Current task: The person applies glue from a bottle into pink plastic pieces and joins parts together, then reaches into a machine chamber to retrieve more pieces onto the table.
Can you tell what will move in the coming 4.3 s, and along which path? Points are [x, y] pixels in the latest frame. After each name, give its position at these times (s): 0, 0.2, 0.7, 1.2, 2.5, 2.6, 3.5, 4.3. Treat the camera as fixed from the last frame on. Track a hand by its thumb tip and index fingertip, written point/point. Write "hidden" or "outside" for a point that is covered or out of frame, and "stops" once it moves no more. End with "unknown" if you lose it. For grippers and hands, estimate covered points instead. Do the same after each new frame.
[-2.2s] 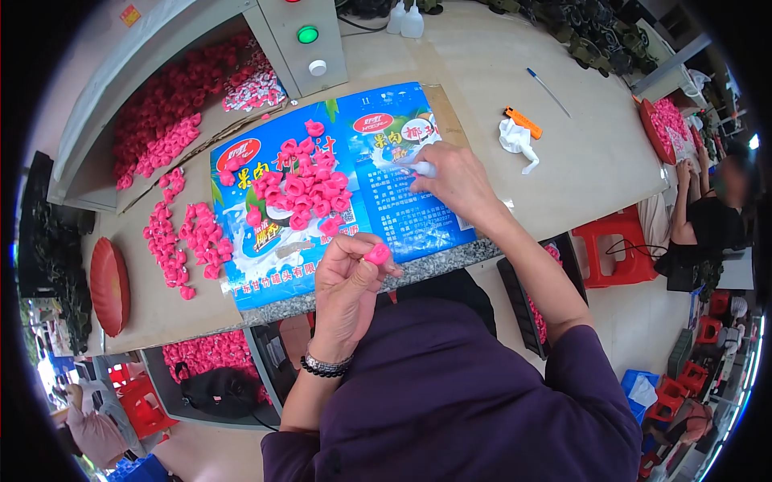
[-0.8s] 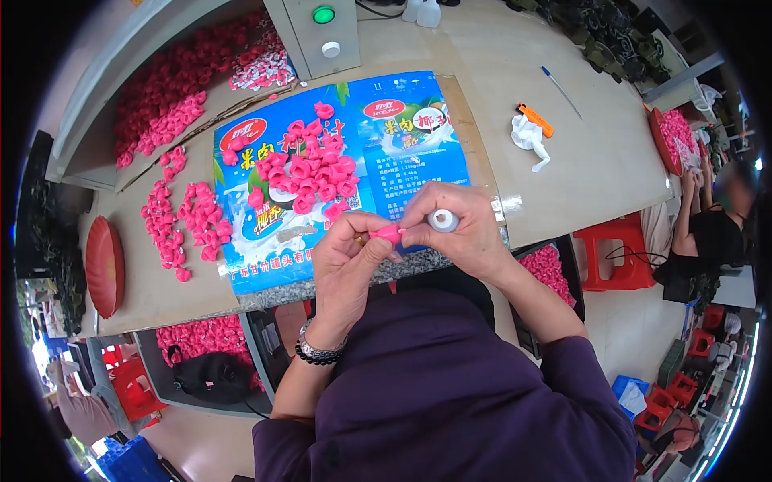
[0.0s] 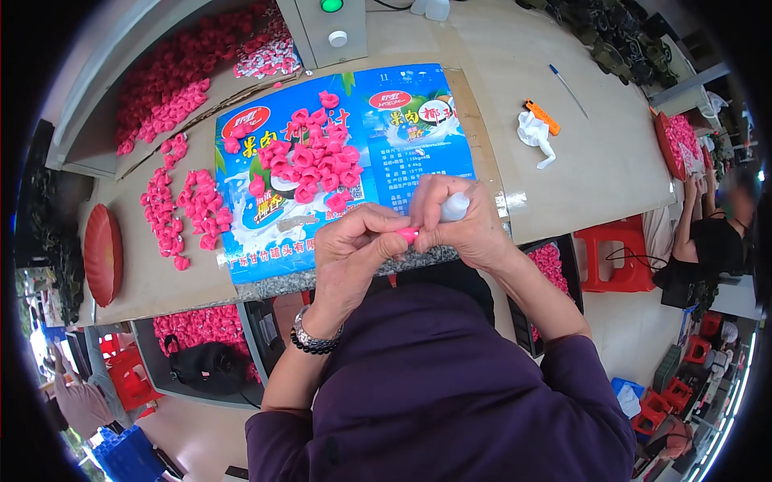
small translucent glue bottle: [454, 207] [456, 208] [426, 204] [451, 196] [469, 196] [467, 198] [473, 201] [460, 192]
pink plastic shell piece: [407, 235] [407, 234] [375, 225] hidden hidden hidden hidden hidden
pink plastic shell piece: [257, 187] [257, 187] [257, 187] [257, 187] [257, 187] [257, 187] [256, 188] [281, 209]
left hand: [402, 238]/[405, 225] [405, 237]/[407, 226] [374, 228]/[374, 217] [197, 180]/[193, 167] [169, 183]/[165, 176] [155, 187]/[149, 179] [239, 207]/[244, 181] [286, 218]/[280, 206]
right hand: [409, 249]/[433, 226] [409, 250]/[436, 228] [388, 235]/[398, 214] [413, 207]/[417, 195] [435, 202]/[439, 193] [433, 205]/[438, 196] [439, 205]/[445, 197] [446, 208]/[447, 173]

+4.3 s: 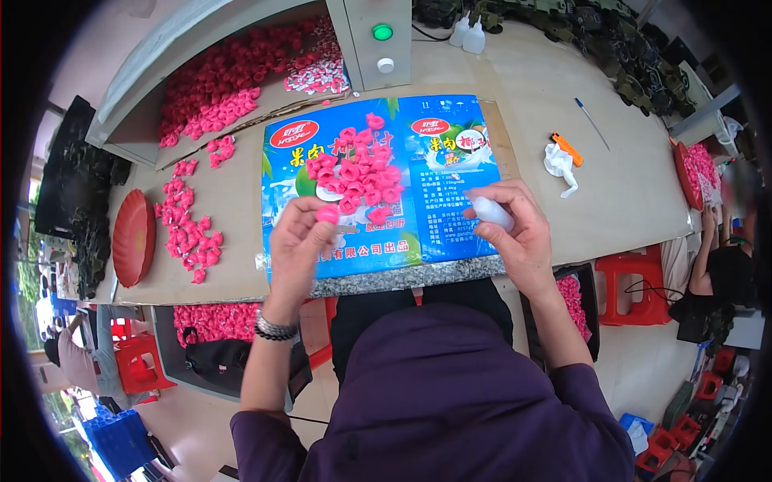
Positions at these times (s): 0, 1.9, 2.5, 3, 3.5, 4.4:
small translucent glue bottle: [491, 212] [474, 234] [473, 235] [491, 170] [474, 180] [466, 221]
pink plastic shell piece: [327, 216] [406, 242] [402, 242] [431, 265] [406, 245] [419, 249]
left hand: [334, 223]/[329, 212] [411, 255]/[402, 235] [414, 258]/[393, 240] [431, 276]/[425, 259] [407, 251]/[406, 236] [416, 254]/[418, 236]
right hand: [478, 226]/[481, 195] [480, 240]/[482, 224] [474, 244]/[481, 223] [477, 177]/[489, 169] [450, 194]/[453, 182] [429, 252]/[443, 234]

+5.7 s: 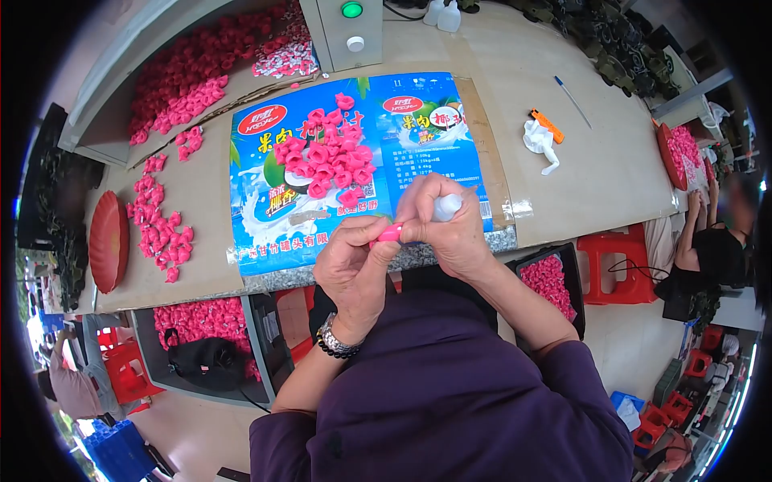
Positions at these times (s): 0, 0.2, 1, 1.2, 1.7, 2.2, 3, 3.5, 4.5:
small translucent glue bottle: [446, 207] [444, 207] [511, 104] stops
pink plastic shell piece: [388, 234] [386, 232] [212, 212] hidden hidden hidden hidden hidden hidden
handful of small pink-and-white parts: [285, 58] [285, 58] [285, 58] [285, 58] [285, 58] [285, 58] hidden hidden [247, 30]
left hand: [392, 241]/[382, 226] [390, 241]/[380, 225] [215, 214]/[211, 203] [205, 182]/[201, 166] [276, 41]/[280, 36] [239, 41]/[231, 29] [297, 50]/[278, 22] [288, 29]/[282, 20] [246, 21]/[250, 11]
right hand: [394, 236]/[428, 219] [392, 235]/[425, 218] [497, 102]/[499, 94] [499, 101]/[507, 88] [482, 122]/[505, 79] [272, 84]/[287, 46] [279, 23]/[288, 20] [279, 15]/[281, 12] [253, 16]/[252, 5]

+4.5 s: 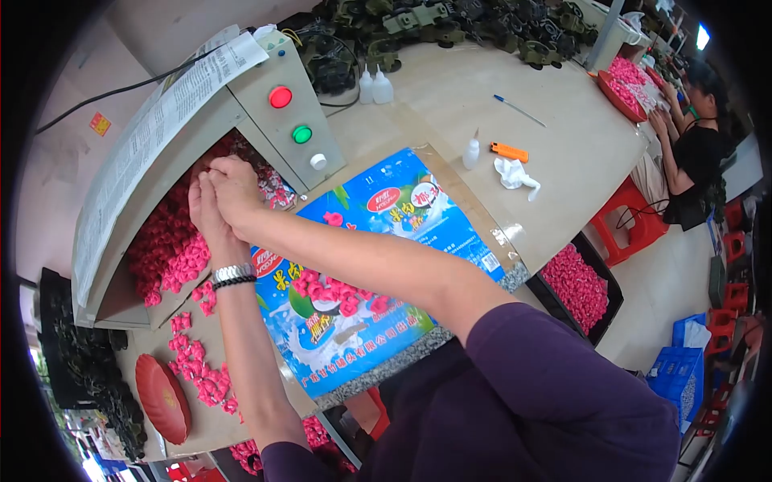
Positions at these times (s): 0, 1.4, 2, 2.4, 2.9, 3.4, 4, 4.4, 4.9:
small translucent glue bottle: [472, 153] [472, 153] [472, 153] [469, 150] [474, 170] [437, 278] [467, 303] [463, 312] [460, 312]
pink plastic shell piece: hidden hidden hidden hidden [324, 338] [364, 342] [408, 342] [416, 348] [416, 349]
handful of small pink-and-white parts: [217, 187] [415, 244] stops
pile of pink plastic shells: [338, 290] [338, 290] [296, 299] [304, 283] [305, 274] stops
left hand: [210, 176]/[208, 163] [338, 249]/[339, 238] [332, 319]/[273, 305] [353, 314]/[289, 285] [341, 342]/[314, 337] [363, 348]/[358, 335] [393, 337]/[412, 335] [403, 340]/[419, 345] [404, 343]/[418, 349]
right hand: [215, 172]/[209, 160] [441, 211]/[425, 207] [488, 159]/[503, 127] [459, 160]/[462, 132] [464, 178]/[460, 151] [437, 297]/[427, 261] [466, 319]/[459, 302] [461, 329]/[454, 314] [457, 329]/[451, 314]

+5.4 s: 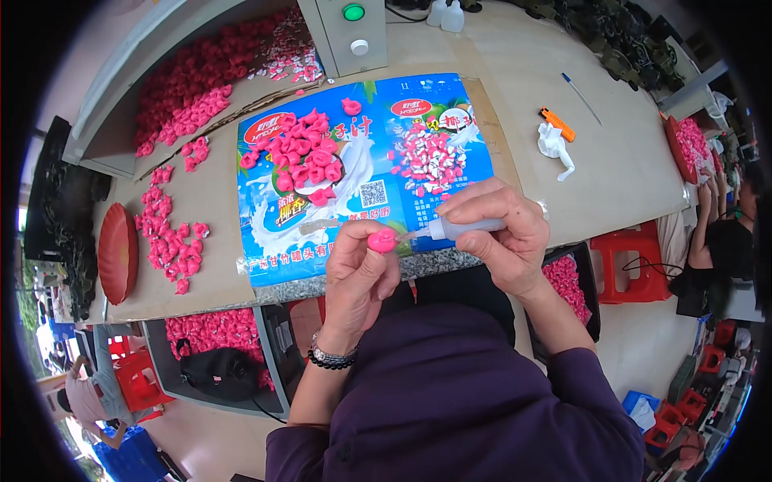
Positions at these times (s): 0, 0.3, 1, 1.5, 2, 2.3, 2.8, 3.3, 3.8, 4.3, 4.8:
small translucent glue bottle: [464, 225] [464, 231] [496, 198] [485, 190] [456, 207] [473, 204] [457, 238] [462, 238] [456, 228] [456, 232] [457, 234]
pink plastic shell piece: [382, 240] [383, 241] [374, 240] [395, 249] [393, 247] [399, 247] [391, 246] [402, 251] [412, 256] [412, 261] [411, 265]
left hand: [378, 247]/[383, 233] [380, 250]/[380, 236] [374, 248]/[371, 233] [382, 256]/[390, 245] [388, 252]/[392, 238] [389, 252]/[396, 240] [381, 254]/[392, 240] [403, 259]/[403, 245] [416, 261]/[413, 251] [414, 266]/[411, 254] [415, 267]/[400, 255]
right hand: [453, 241]/[457, 215] [451, 247]/[456, 220] [482, 215]/[495, 185] [460, 198]/[467, 183] [458, 201]/[453, 194] [438, 215]/[439, 209] [416, 245]/[423, 235] [417, 250]/[425, 243] [423, 249]/[436, 240] [420, 257]/[426, 230] [419, 262]/[415, 221]

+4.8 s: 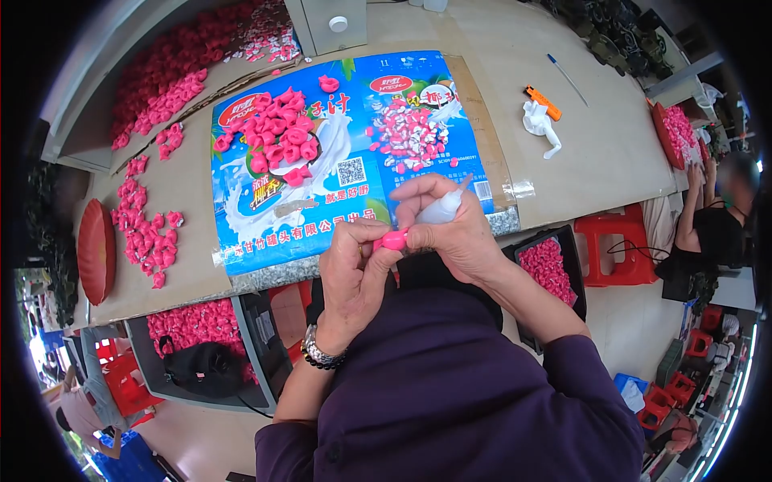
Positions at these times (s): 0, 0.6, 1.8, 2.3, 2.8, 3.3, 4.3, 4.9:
small translucent glue bottle: [442, 208] [425, 202] [440, 195] [468, 194] [456, 210] [456, 210] [459, 214] [454, 222]
pink plastic shell piece: [392, 241] [336, 238] [192, 220] stops
pink plastic shell piece: [297, 176] [297, 176] [354, 210] [369, 221] [376, 227] [376, 229] [370, 226] [368, 225]
left hand: [397, 245]/[380, 233] [343, 238]/[329, 227] [330, 198]/[358, 196] [344, 216]/[371, 202] [346, 214]/[387, 213] [345, 216]/[385, 215] [362, 237]/[365, 219] [371, 240]/[358, 222]
right hand: [400, 240]/[396, 196] [387, 220]/[392, 183] [422, 215]/[415, 173] [459, 210]/[466, 178] [443, 225]/[446, 203] [443, 226]/[446, 204] [442, 231]/[450, 204] [437, 240]/[447, 215]

